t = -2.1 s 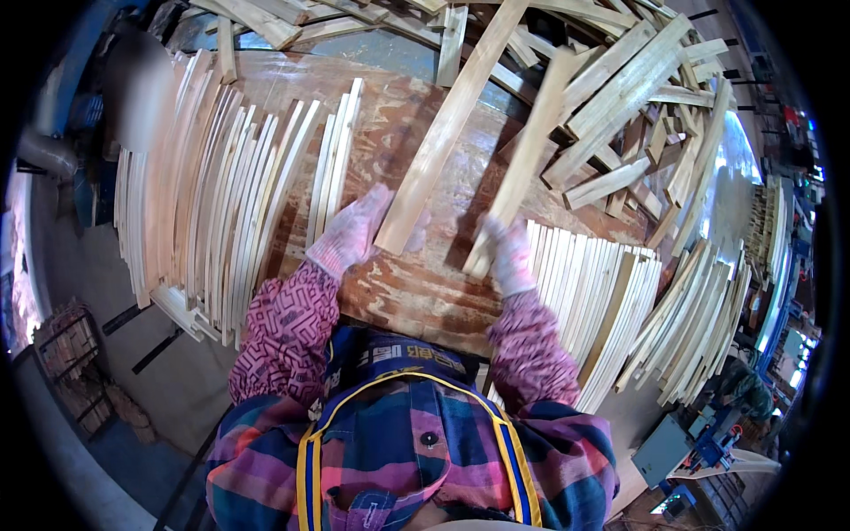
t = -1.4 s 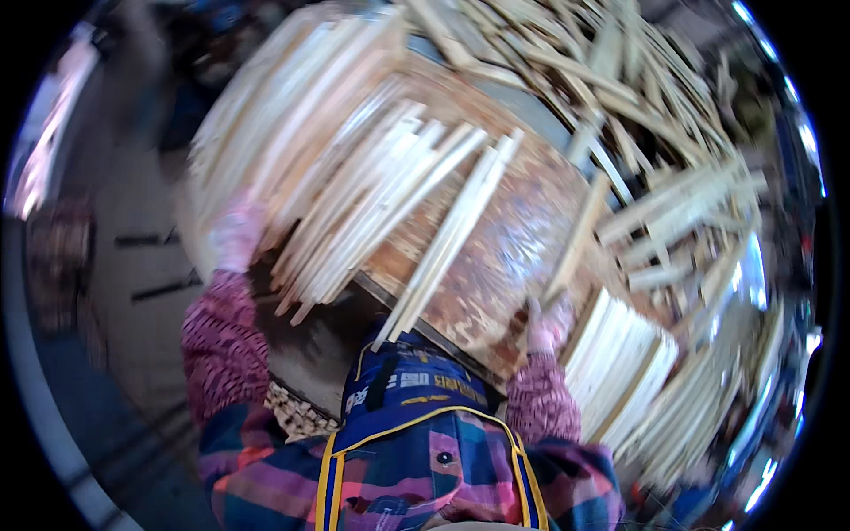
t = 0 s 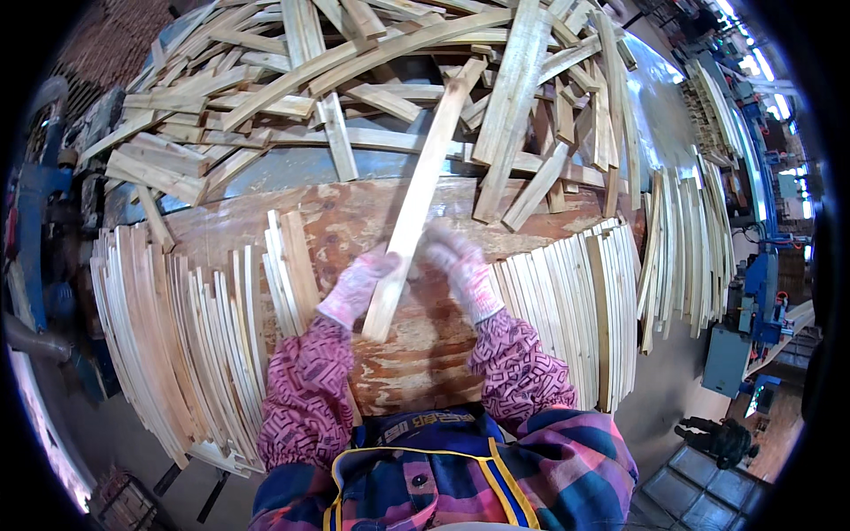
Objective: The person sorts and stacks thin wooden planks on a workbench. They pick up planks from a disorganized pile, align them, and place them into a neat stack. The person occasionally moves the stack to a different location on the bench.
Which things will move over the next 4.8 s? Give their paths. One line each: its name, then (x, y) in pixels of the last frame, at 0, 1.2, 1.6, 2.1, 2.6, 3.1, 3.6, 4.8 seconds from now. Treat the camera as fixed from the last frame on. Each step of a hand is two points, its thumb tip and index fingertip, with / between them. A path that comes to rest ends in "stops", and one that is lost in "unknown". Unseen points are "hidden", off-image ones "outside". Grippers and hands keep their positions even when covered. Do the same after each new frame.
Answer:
tan wooden plank: (307, 289) (307, 289) (307, 289) (307, 289) (307, 289) (307, 289) (328, 342) (362, 317)
pale curved wooden plank: (420, 196) (162, 460) (239, 492) (207, 454) (198, 450) hidden hidden hidden
long pale wooden plank: (514, 109) (393, 302) (358, 362) (332, 347) (347, 323) (334, 340) (343, 351) (367, 325)
small bunch of white planks: (284, 292) (284, 292) (284, 292) (284, 292) (284, 292) (284, 292) (316, 344) (347, 324)
left hand: (389, 262)/(391, 254) (224, 462)/(218, 457) (247, 484)/(251, 487) (219, 448)/(224, 452) (219, 456)/(220, 459) (309, 422)/(279, 406) (338, 367)/(289, 339) (357, 329)/(323, 299)
right hand: (429, 241)/(438, 218) (408, 363)/(397, 349) (395, 399)/(402, 386) (368, 378)/(389, 363) (379, 371)/(399, 351) (338, 350)/(361, 314) (346, 339)/(357, 316) (358, 303)/(375, 277)

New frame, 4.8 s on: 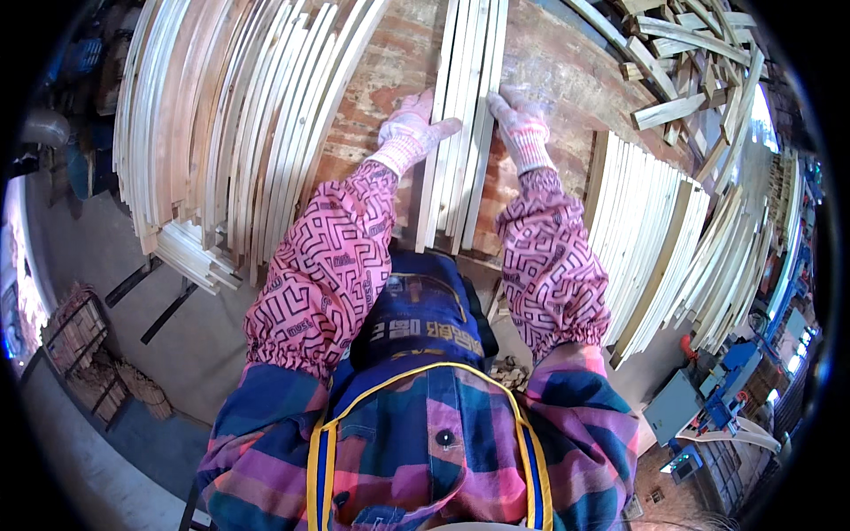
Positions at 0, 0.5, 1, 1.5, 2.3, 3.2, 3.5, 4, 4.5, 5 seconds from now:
long pale wooden plank: (486, 122) (519, 169) (528, 126) hidden hidden hidden hidden hidden hidden hidden
small bunch of white planks: (445, 122) (453, 152) (462, 103) (483, 61) (672, 259) hidden hidden hidden (440, 270) (440, 270)
narrow pale wooden plank: hidden hidden (478, 107) (346, 86) (340, 80) stops
curved cream wooden plank: hidden hidden hidden hidden hidden outside outside (293, 41) (264, 72) (228, 119)
curved tan wooden plank: hidden hidden hidden hidden hidden outside outside (473, 91) stops
left hand: (460, 128)/(428, 86) (488, 113)/(497, 80) (450, 77)/(444, 54) (335, 160)/(318, 121) (361, 148)/(344, 102) (452, 0)/outside (459, 25)/(468, 25) (301, 109)/(287, 107) (153, 123)/(147, 111) (173, 95)/(164, 93)
right hand: (481, 99)/(499, 90) (531, 121)/(520, 116) (519, 135)/(523, 132) (435, 105)/(485, 84) (633, 284)/(666, 278) outside outside (480, 133)/(499, 108) (232, 72)/(285, 39) (200, 78)/(245, 60)

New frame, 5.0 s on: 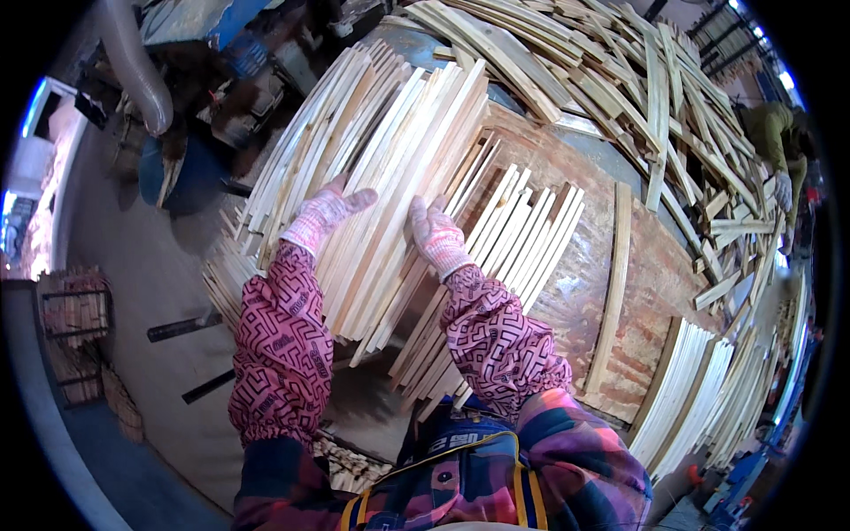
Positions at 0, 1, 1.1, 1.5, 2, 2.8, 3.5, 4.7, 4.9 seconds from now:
thick bundle of aligned planks: (396, 199) (590, 307) (610, 304) (681, 429) (664, 504) (710, 482) (729, 455) (743, 417) (746, 416)
left hand: (378, 199)/(339, 179) (575, 341)/(565, 289) (565, 358)/(572, 314) (666, 463)/(692, 405) (665, 515)/(687, 490) (716, 488)/(729, 471) (730, 464)/(741, 438) (751, 419)/(745, 403) (752, 413)/(743, 403)
right hand: (413, 199)/(446, 199) (616, 415)/(666, 353) (610, 410)/(669, 362) (659, 471)/(667, 435) (639, 513)/(646, 503) (695, 487)/(691, 483) (720, 465)/(718, 457) (750, 413)/(746, 401) (753, 417)/(751, 406)

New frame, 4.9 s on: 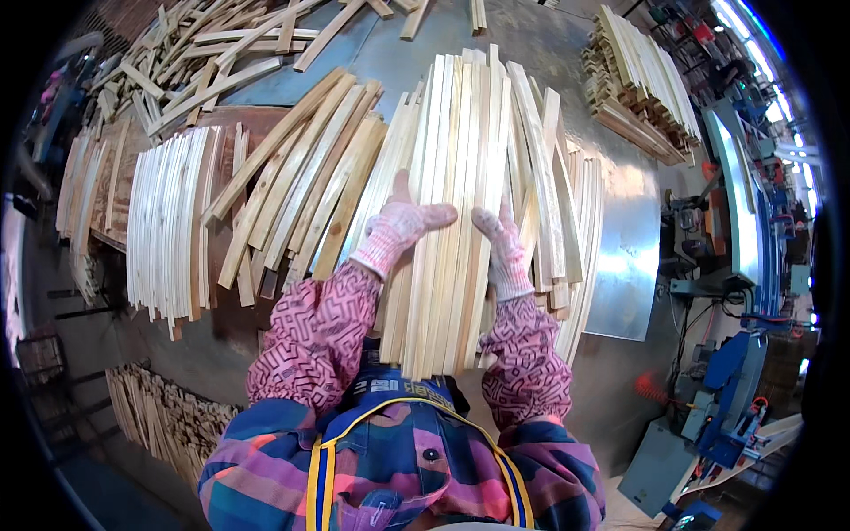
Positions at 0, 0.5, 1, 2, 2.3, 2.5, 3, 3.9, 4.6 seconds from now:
thick bundle of aligned planks: (449, 215) (399, 228) (466, 226) (645, 322) (610, 273) (594, 271) (600, 279) (615, 272) (615, 272)
bunch of long pale planks: (504, 219) (504, 219) (504, 219) (504, 219) (504, 219) (504, 219) (504, 219) (517, 233) (490, 211)
bunch of flat cream planks: (542, 179) (542, 179) (542, 179) (542, 179) (542, 179) (542, 179) (542, 179) (542, 179) (547, 198)
left hand: (433, 194)/(416, 192) (383, 227)/(356, 194) (455, 231)/(414, 197) (642, 340)/(613, 290) (608, 342)/(603, 305) (597, 346)/(600, 319) (554, 312)/(553, 296) (533, 233)/(519, 207) (505, 202)/(462, 192)
right hand: (481, 208)/(500, 198) (416, 223)/(440, 207) (494, 230)/(510, 217) (662, 334)/(656, 313) (603, 282)/(606, 279) (592, 285)/(606, 276) (597, 293)/(614, 279) (591, 265)/(605, 246) (536, 226)/(543, 226)

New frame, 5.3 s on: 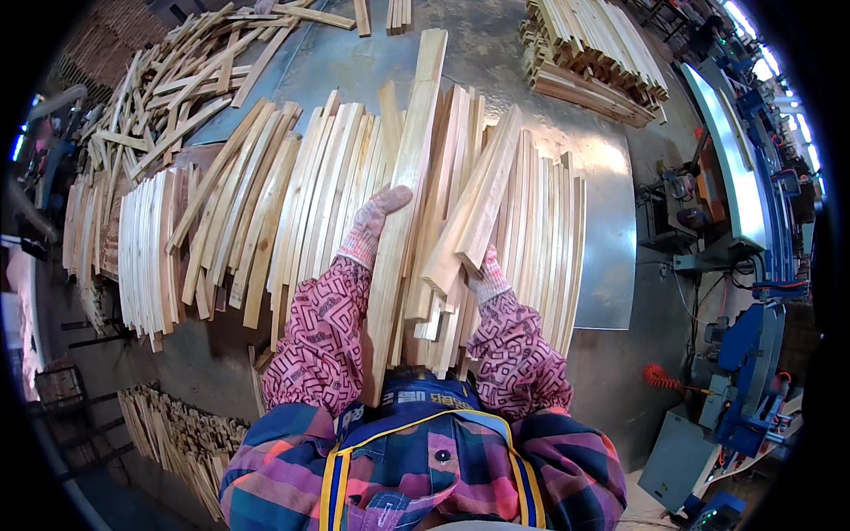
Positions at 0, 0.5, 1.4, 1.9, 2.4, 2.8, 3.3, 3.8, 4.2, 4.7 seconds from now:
bunch of long pale planks: (402, 212) (318, 237) (333, 221) (340, 226) stops
bunch of flat cream planks: (467, 206) (438, 202) (484, 214) (458, 205) (432, 210) (442, 221) (491, 242) (488, 227) (610, 235) (605, 268)
few reddish-brown planks: hidden (379, 206) (379, 206) (406, 193) (389, 194) (389, 194) (389, 194) (402, 202) (389, 220) (384, 217)
left hand: (401, 192)/(409, 188) (315, 255)/(301, 233) (372, 248)/(343, 217) (426, 238)/(389, 194) (427, 257)/(403, 217) (457, 244)/(399, 203) (498, 278)/(455, 244) (454, 255)/(422, 221) (403, 258)/(379, 209) (386, 249)/(371, 207)
right hand: (469, 234)/(459, 237) (341, 299)/(379, 259) (486, 235)/(529, 205) (451, 230)/(461, 213) (418, 238)/(461, 208) (459, 235)/(449, 231) (526, 259)/(514, 257) (466, 240)/(509, 217) (581, 269)/(620, 247) (576, 273)/(594, 271)

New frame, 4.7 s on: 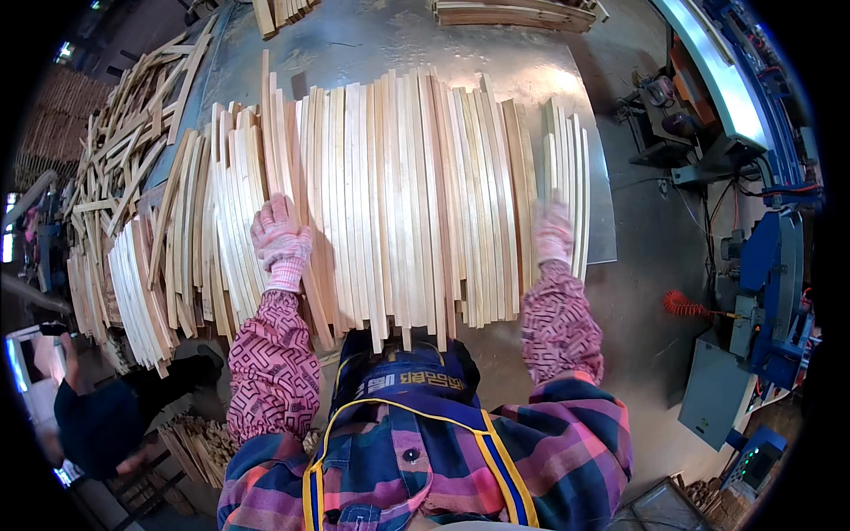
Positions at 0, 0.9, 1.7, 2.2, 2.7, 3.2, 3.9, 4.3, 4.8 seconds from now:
bunch of flat cream planks: (567, 192) (542, 190) hidden hidden (461, 190) (461, 190) hidden hidden hidden
few reddish-brown planks: (288, 199) (294, 199) (248, 189) (274, 166) (263, 173) hidden hidden hidden hidden
wide bundle of uneven planks: hidden hidden (269, 251) (288, 224) (284, 227) (248, 207) (261, 153) (543, 200) (527, 196)
left hand: (304, 229)/(278, 193) (308, 228)/(270, 197) (250, 246)/(229, 237) (257, 228)/(240, 216) (248, 230)/(232, 218) (224, 222)/(214, 195) (243, 225)/(209, 171) (521, 255)/(458, 178) (527, 214)/(488, 171)
right hand: (534, 205)/(560, 199) (550, 201)/(572, 205) (285, 224)/(303, 192) (338, 197)/(350, 180) (298, 185)/(317, 159) (254, 190)/(289, 148) (282, 209)/(302, 154) (570, 240)/(577, 204) (554, 210)/(558, 192)

